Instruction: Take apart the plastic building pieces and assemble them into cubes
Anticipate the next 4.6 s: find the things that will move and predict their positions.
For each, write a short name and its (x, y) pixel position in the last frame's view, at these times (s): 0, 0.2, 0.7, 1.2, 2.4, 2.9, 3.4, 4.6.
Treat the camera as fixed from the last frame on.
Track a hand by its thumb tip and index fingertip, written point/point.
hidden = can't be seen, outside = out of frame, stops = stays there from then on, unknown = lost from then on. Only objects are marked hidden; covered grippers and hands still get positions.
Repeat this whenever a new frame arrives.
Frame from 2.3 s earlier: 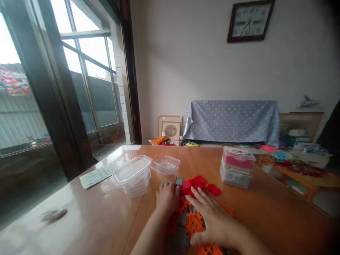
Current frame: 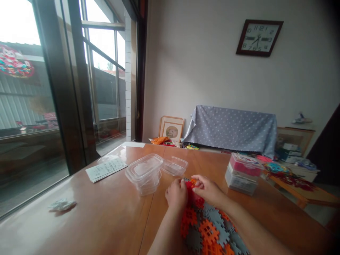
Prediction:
pile of red, orange and grey building pieces: (207, 221) (203, 220) (202, 219) (211, 227) (206, 217) (206, 222) stops
left hand: (182, 180)/(183, 182) (175, 178)/(179, 181) (180, 184)/(181, 182) (182, 180)/(183, 183) (192, 189)/(193, 186) (192, 187)/(191, 184) stops
right hand: (195, 188)/(192, 178) (193, 176)/(191, 174) (183, 185)/(184, 183) (199, 190)/(200, 193) (214, 203)/(209, 197) unknown

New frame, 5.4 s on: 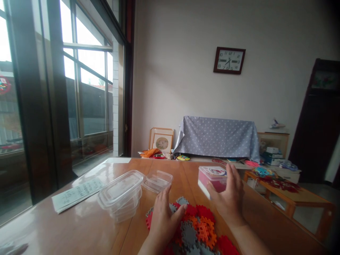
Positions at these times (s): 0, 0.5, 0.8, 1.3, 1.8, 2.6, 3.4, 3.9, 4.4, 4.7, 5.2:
clear box with cartoon label and red pieces: (212, 181) (193, 203) (190, 201) (188, 198) (188, 198) (191, 201) (193, 208) (190, 199) (189, 197) stops
left hand: (182, 206)/(171, 187) (201, 230)/(173, 186) (198, 222)/(173, 185) (194, 216)/(171, 185) (197, 214)/(172, 184) (195, 217)/(173, 186) (183, 215)/(177, 185) (181, 203)/(176, 194) (181, 205)/(178, 202) (178, 205)/(176, 202) (178, 202)/(175, 202)
right hand: (212, 182)/(229, 166) (194, 209)/(206, 186) (206, 203)/(210, 188) (206, 199)/(204, 202) (204, 201)/(203, 204) (206, 199)/(205, 200) (211, 206)/(202, 187) (198, 206)/(209, 186) (190, 215)/(208, 187) (187, 216)/(207, 188) unknown

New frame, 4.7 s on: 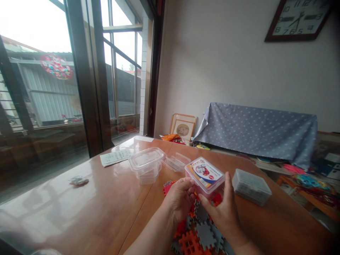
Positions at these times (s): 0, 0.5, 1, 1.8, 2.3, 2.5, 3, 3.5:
left hand: (195, 182)/(192, 179) (194, 180)/(192, 179) (194, 179)/(191, 179) (190, 182)/(190, 179) (185, 174)/(188, 174) (176, 169)/(182, 170) (180, 175)/(184, 172) (181, 174)/(186, 170)

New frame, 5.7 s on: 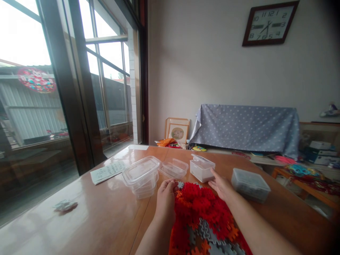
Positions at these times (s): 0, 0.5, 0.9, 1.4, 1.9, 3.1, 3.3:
pile of red, orange and grey building pieces: (203, 218) (200, 225) (196, 225) (194, 223) (202, 226) (206, 226) (208, 227)
left hand: (176, 181)/(175, 182) (173, 184)/(171, 182) (175, 183)/(172, 182) (174, 185)/(171, 182) (176, 187)/(173, 183) (177, 187)/(176, 184) (193, 208)/(182, 185)
right hand: (210, 170)/(211, 174) (197, 212)/(196, 183) (186, 212)/(176, 190) (195, 200)/(190, 192) (207, 206)/(205, 190) (216, 202)/(211, 196) (217, 196)/(214, 193)

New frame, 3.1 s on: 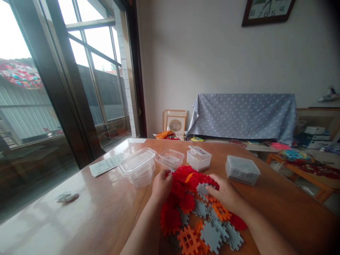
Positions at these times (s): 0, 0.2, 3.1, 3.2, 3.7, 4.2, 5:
clear box with grey pieces: (242, 170) (242, 170) (245, 168) (246, 168) (245, 169) (208, 169) (185, 175)
pile of red, orange and grey building pieces: (198, 208) (199, 207) (190, 210) stops
left hand: (172, 176)/(171, 172) (187, 193)/(177, 173) (242, 156)/(233, 155) (242, 156)/(235, 156) (245, 158)/(239, 158) unknown

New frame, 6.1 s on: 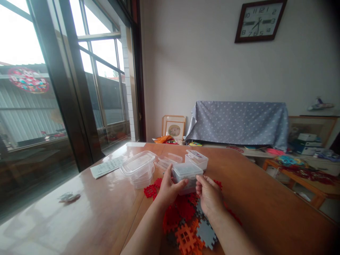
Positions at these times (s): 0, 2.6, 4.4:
clear box with grey pieces: (187, 176) (181, 171) (184, 165)
right hand: (196, 175)/(199, 179) (203, 180)/(205, 183) (207, 174)/(205, 174)

